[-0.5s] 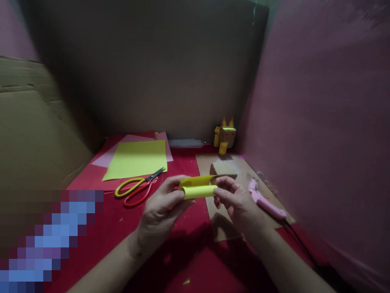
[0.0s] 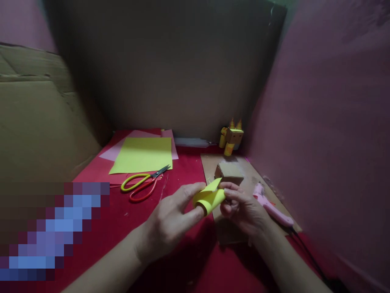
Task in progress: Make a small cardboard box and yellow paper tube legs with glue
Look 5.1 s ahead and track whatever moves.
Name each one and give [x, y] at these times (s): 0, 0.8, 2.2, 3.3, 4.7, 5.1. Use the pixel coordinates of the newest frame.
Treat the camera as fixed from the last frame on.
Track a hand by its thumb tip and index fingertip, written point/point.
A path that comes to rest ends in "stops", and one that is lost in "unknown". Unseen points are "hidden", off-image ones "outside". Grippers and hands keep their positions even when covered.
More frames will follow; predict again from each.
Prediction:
yellow paper tube: [210, 198] [212, 198] [212, 184] [206, 192] [202, 190] [203, 188]
left hand: [199, 208]/[207, 189] [200, 212]/[211, 211] [202, 197]/[201, 196] [189, 201]/[199, 195] [191, 195]/[191, 185] [188, 194]/[183, 172]
right hand: [224, 192]/[221, 186] [223, 192]/[222, 186] [227, 191]/[227, 182] [222, 197]/[220, 188] [211, 191]/[204, 189] [210, 190]/[203, 182]

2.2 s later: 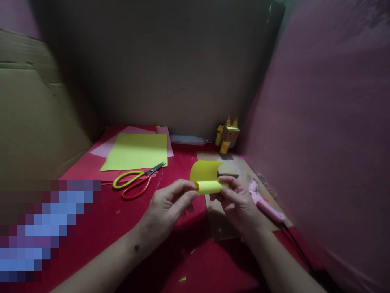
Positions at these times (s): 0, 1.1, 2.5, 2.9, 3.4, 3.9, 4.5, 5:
yellow paper tube: [207, 181] [201, 190] [197, 187] [198, 185] [196, 191] [190, 189] [195, 190] [194, 192]
left hand: [196, 194]/[195, 194] [183, 199]/[194, 193] [185, 193]/[186, 182] [182, 191]/[178, 169] [190, 191]/[187, 190] [187, 192]/[180, 192] [189, 192]/[187, 187] [187, 197]/[186, 192]
right hand: [221, 188]/[222, 179] [217, 194]/[215, 185] [206, 189]/[199, 186] [204, 187]/[198, 179] [203, 190]/[197, 186] [199, 189]/[191, 187] [202, 192]/[192, 188] [202, 191]/[193, 181]

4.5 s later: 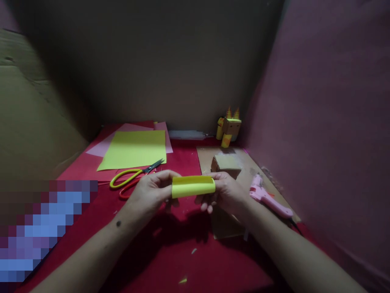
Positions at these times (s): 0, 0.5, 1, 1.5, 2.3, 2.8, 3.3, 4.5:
pink hot glue gun: [266, 198] [266, 198] [266, 198] [260, 193] [244, 219] [218, 215] stops
left hand: [186, 190]/[184, 185] [185, 196]/[184, 190] [187, 193]/[190, 186] [179, 191]/[185, 183] [166, 187]/[179, 179] [167, 189]/[180, 180] stops
right hand: [201, 190]/[190, 185] [201, 189]/[191, 179] [202, 191]/[191, 178] [273, 207]/[266, 194] [250, 243]/[229, 203] [224, 232]/[204, 196] [223, 229]/[204, 196] [225, 230]/[206, 200]

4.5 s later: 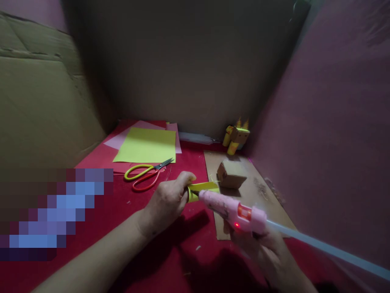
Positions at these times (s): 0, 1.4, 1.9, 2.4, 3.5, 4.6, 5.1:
pink hot glue gun: [234, 212] hidden [247, 209] [251, 207] [253, 207] [260, 208] [257, 207]

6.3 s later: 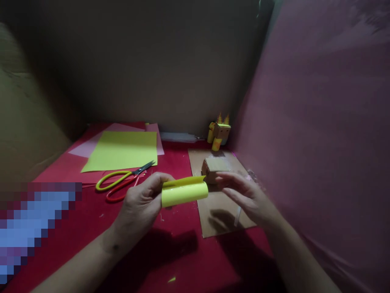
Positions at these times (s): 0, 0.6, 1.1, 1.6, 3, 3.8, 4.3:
yellow paper tube: [185, 192] [188, 197] [190, 200] [194, 201] [193, 201] [193, 195] [189, 191]
left hand: [171, 193]/[176, 187] [180, 199]/[178, 194] [180, 202]/[186, 193] [172, 197]/[189, 195] [174, 196]/[185, 193] [177, 188]/[179, 189] [164, 169]/[173, 169]
right hand: [228, 190]/[220, 177] [204, 191]/[204, 186] [205, 195]/[206, 190] [206, 196]/[207, 191] [210, 194]/[211, 191] [207, 190]/[207, 188] [202, 187]/[202, 185]

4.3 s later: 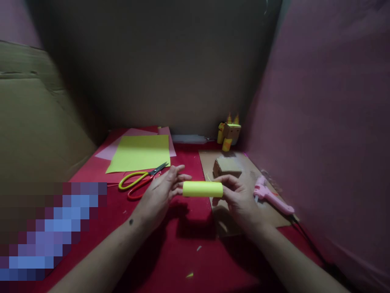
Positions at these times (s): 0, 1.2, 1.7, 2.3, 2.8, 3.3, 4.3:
yellow paper tube: [202, 190] [189, 183] [195, 183] [198, 190] [197, 190] [198, 191] [193, 188]
left hand: [178, 168]/[186, 168] [186, 175]/[189, 179] [195, 189]/[192, 173] [192, 196]/[195, 184] [186, 199]/[193, 186] [186, 202]/[190, 186] [143, 170]/[142, 163]
right hand: [214, 186]/[214, 183] [194, 197]/[195, 170] [194, 199]/[194, 181] [189, 205]/[189, 186] [191, 201]/[192, 185] [193, 203]/[193, 189] [191, 192]/[186, 185]

